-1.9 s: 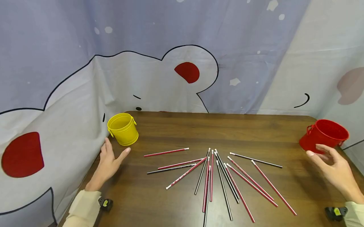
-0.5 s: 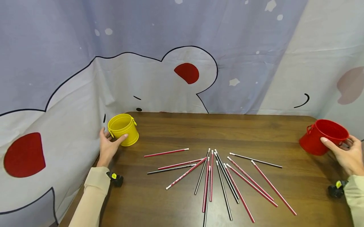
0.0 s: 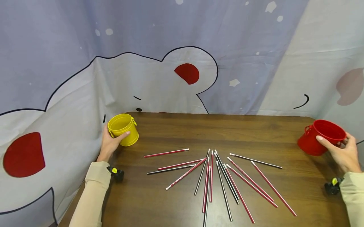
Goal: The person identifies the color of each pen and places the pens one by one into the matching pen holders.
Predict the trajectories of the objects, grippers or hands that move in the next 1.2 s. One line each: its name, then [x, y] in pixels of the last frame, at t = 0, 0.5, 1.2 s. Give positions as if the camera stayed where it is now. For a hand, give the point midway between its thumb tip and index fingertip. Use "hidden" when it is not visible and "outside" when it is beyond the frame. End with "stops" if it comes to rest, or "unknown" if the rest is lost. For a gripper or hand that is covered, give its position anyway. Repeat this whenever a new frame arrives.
yellow bucket: [123, 130] [132, 129] [157, 127]
red bucket: [321, 137] [307, 136] [273, 131]
left hand: [122, 127] [130, 127] [155, 125]
right hand: [327, 135] [313, 133] [278, 128]

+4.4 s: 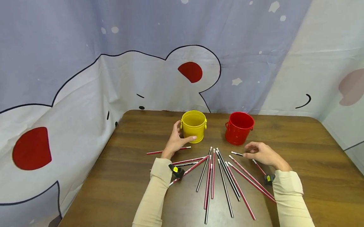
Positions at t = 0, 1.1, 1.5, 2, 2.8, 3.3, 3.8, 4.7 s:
black pencil: [257, 159] [257, 159] [257, 160] [256, 161] [249, 154] [247, 150] [246, 144] [244, 140]
right hand: [243, 151] [241, 156] [241, 157] [241, 157] [239, 147] [240, 139] [241, 134] [243, 131]

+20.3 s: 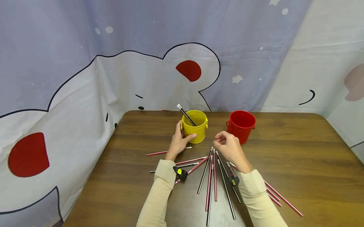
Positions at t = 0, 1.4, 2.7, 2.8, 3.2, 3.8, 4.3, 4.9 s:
black pencil: [229, 178] [229, 178] [226, 172] [226, 170] [225, 166] [222, 153] [220, 145] [217, 144]
right hand: [215, 140] [221, 159] [215, 155] [216, 153] [217, 147] [218, 136] [220, 131] [216, 131]

